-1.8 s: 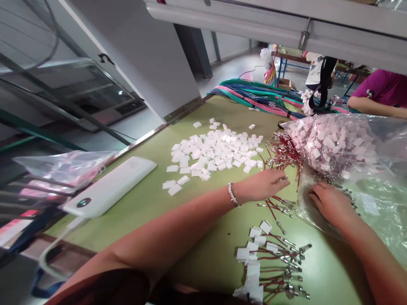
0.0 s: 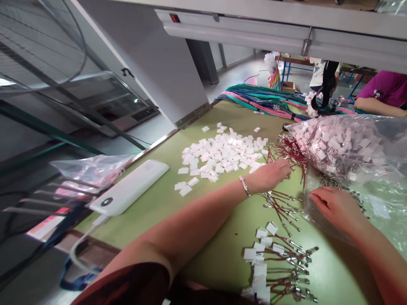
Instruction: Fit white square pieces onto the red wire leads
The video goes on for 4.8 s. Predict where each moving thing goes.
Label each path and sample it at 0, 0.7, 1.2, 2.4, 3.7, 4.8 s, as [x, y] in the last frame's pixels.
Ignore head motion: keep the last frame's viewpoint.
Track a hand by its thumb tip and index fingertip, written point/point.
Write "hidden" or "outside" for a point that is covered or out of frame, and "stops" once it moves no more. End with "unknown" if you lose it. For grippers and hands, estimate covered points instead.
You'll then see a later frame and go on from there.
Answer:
red wire lead: hidden [276, 155] [276, 157] [301, 192] [298, 188] hidden
left hand: [288, 175]/[287, 179] [278, 151]/[276, 151] [282, 153]/[276, 155] [296, 197]/[308, 185] [301, 192]/[299, 200] [287, 194]/[273, 196]
right hand: [312, 196]/[312, 204] [309, 196]/[306, 200] [288, 214]/[281, 210] [304, 195]/[300, 198] [310, 195]/[304, 195] [320, 190]/[320, 195]

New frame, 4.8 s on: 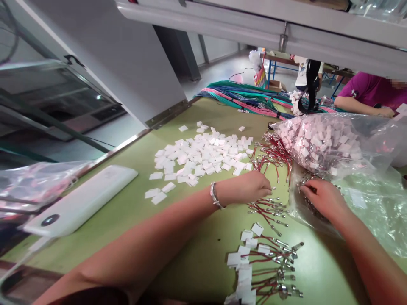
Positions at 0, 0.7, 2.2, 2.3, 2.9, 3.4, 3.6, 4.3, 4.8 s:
red wire lead: [271, 188] [282, 191] hidden hidden hidden hidden hidden hidden hidden
red wire lead: hidden hidden hidden hidden hidden [263, 154] [258, 148] [283, 194] [274, 204]
left hand: [272, 194]/[257, 196] [280, 190]/[275, 199] [271, 180]/[269, 179] [271, 180]/[270, 179] [271, 174]/[269, 174] [263, 152]/[269, 152] [259, 146]/[267, 149] [282, 196]/[281, 202] [266, 175]/[271, 170]
right hand: [305, 187]/[305, 192] [292, 193]/[290, 194] [311, 184]/[312, 188] [311, 184]/[312, 189] [312, 188]/[311, 192] [315, 191]/[311, 195] [311, 184]/[309, 185] [289, 197]/[288, 204] [286, 204]/[282, 209]

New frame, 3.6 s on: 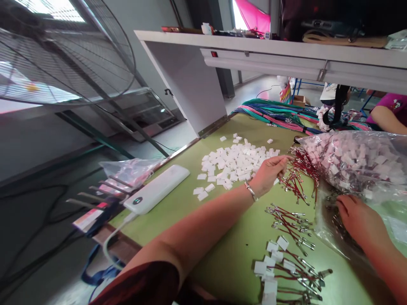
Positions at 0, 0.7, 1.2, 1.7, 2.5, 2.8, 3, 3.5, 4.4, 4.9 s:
red wire lead: [287, 161] [311, 210] [301, 218] hidden hidden hidden hidden hidden hidden hidden
red wire lead: hidden hidden hidden [295, 185] [307, 199] [311, 209] [308, 221] hidden hidden hidden
red wire lead: hidden hidden hidden hidden hidden hidden hidden hidden [292, 171] [307, 201]
left hand: [289, 159]/[296, 162] [310, 211]/[307, 217] [292, 188]/[298, 183] [298, 188]/[295, 190] [311, 203]/[310, 210] [310, 210]/[309, 216] [306, 218]/[305, 223] [302, 195]/[300, 195] [295, 169]/[296, 177] [309, 203]/[307, 211]
right hand: [340, 204]/[338, 204] [317, 214]/[315, 221] [313, 220]/[308, 225] [340, 204]/[338, 207] [324, 208]/[317, 205] [318, 215]/[314, 219] [314, 221]/[319, 235] [324, 208]/[320, 209] [334, 204]/[332, 205] [323, 205]/[318, 204]

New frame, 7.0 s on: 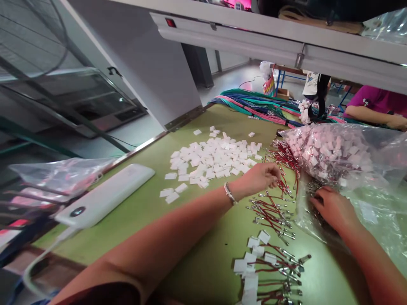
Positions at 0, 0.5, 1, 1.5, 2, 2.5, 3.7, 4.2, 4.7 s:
red wire lead: [279, 178] [284, 187] [290, 202] [291, 199] [288, 210] hidden hidden hidden hidden
red wire lead: hidden hidden hidden hidden hidden [281, 188] [290, 191] hidden hidden
left hand: [274, 177]/[275, 179] [276, 187]/[288, 188] [284, 203]/[288, 206] [290, 197]/[287, 206] [283, 206]/[280, 209] [281, 191]/[281, 192] [291, 189]/[289, 181] [279, 191]/[284, 192] [279, 172]/[279, 179]
right hand: [314, 196]/[316, 200] [308, 195]/[307, 196] [299, 204]/[295, 206] [298, 204]/[293, 202] [293, 211]/[295, 223] [315, 192]/[311, 191] [297, 202]/[293, 206] [313, 190]/[308, 192] [315, 191]/[314, 192]

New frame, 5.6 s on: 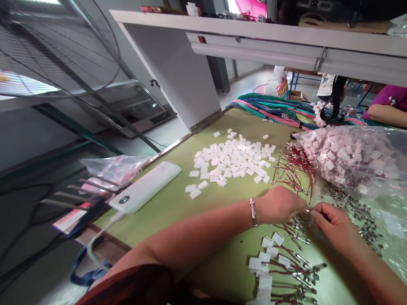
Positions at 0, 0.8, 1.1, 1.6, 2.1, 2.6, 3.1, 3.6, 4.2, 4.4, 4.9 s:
red wire lead: hidden hidden [290, 175] [292, 177] [307, 202] [308, 202] hidden hidden hidden hidden hidden
red wire lead: hidden hidden hidden hidden hidden hidden [301, 186] [301, 186] [306, 199] [306, 203] [295, 208]
left hand: [301, 210]/[300, 210] [286, 170]/[286, 174] [291, 172]/[288, 179] [289, 164]/[287, 171] [318, 194]/[308, 200] [312, 201]/[311, 208] [304, 181]/[306, 192] [304, 185]/[295, 199] [311, 203]/[298, 212] [304, 205]/[298, 213] [299, 180]/[301, 187]
right hand: [311, 212]/[315, 225] [339, 195]/[336, 197] [328, 209]/[326, 211] [324, 204]/[322, 206] [310, 211]/[304, 213] [317, 208]/[310, 205] [321, 202]/[314, 202] [331, 208]/[331, 211] [316, 207]/[313, 208] [315, 209]/[312, 214] [309, 213]/[303, 212]

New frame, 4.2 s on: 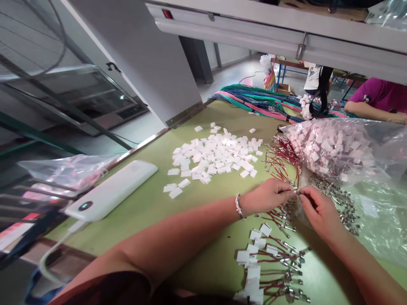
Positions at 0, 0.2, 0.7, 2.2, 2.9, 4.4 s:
red wire lead: [292, 191] [292, 194] [282, 200] hidden hidden hidden
red wire lead: hidden hidden hidden [272, 154] [283, 175] [279, 199]
left hand: [296, 194]/[284, 203] [290, 196]/[285, 204] [284, 173]/[287, 179] [273, 150]/[274, 153] [289, 177]/[286, 182] [277, 173]/[272, 170]
right hand: [301, 197]/[298, 198] [300, 200]/[298, 204] [295, 203]/[289, 203] [318, 187]/[318, 190] [318, 187]/[317, 190] [294, 204]/[290, 205]

